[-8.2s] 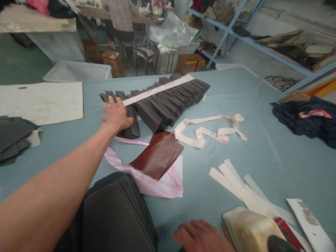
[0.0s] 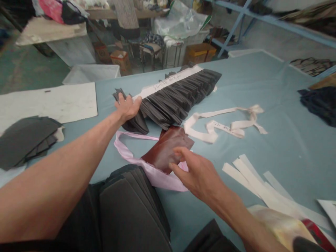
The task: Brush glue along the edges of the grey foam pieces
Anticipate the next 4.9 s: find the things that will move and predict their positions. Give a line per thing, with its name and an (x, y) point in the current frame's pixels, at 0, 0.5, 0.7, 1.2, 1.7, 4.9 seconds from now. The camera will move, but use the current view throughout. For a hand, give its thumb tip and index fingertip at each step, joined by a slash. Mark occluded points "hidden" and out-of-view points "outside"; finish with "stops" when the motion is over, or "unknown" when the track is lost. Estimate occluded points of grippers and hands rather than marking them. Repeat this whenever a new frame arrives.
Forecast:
small batch of grey foam pieces: hidden hidden hidden (139, 114) (142, 116) outside
right hand: (174, 164)/(173, 152) (131, 130)/(139, 114) (132, 129)/(139, 112) (136, 123)/(140, 115) (139, 120)/(142, 116) outside

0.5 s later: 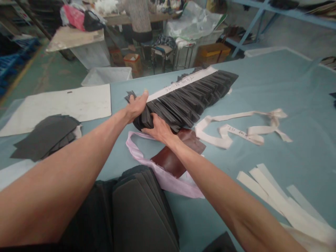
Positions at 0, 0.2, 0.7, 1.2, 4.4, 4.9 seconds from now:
small batch of grey foam pieces: hidden hidden (150, 115) (153, 117) outside outside
right hand: (143, 130)/(151, 116) (144, 129)/(150, 114) (147, 124)/(151, 116) (150, 122)/(153, 117) unknown

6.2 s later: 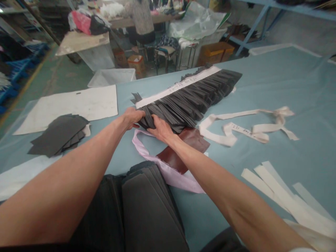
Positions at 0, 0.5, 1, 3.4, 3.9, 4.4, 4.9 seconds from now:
stack of grey foam pieces: (223, 243) (223, 243) (223, 243) (223, 243) (223, 243) (223, 243) (199, 230)
small batch of grey foam pieces: (148, 119) (150, 120) (150, 119) outside outside outside outside
right hand: (148, 129)/(151, 117) (151, 128)/(152, 117) (153, 124)/(154, 118) outside unknown

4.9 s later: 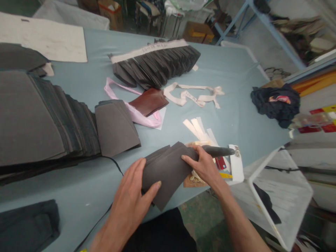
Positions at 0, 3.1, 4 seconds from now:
stack of grey foam pieces: (155, 168) (157, 172) (159, 175)
left hand: (155, 182)/(145, 161) (149, 160)/(140, 151) (156, 163)/(152, 159)
right hand: (183, 155)/(187, 150) (171, 163)/(178, 156) (165, 166)/(168, 156)

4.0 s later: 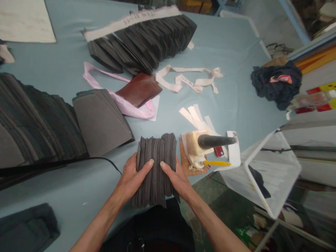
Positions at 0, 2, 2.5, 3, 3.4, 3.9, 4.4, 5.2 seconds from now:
stack of grey foam pieces: (155, 170) (164, 162) (166, 164) (166, 156) (160, 164) (160, 155) (157, 166) (154, 165)
left hand: (150, 159)/(147, 153) (147, 183)/(131, 145) (149, 177)/(138, 147) (149, 172)/(139, 146) (149, 170)/(139, 162) (155, 157)/(150, 152) (153, 164)/(145, 159) (142, 147)/(140, 148)

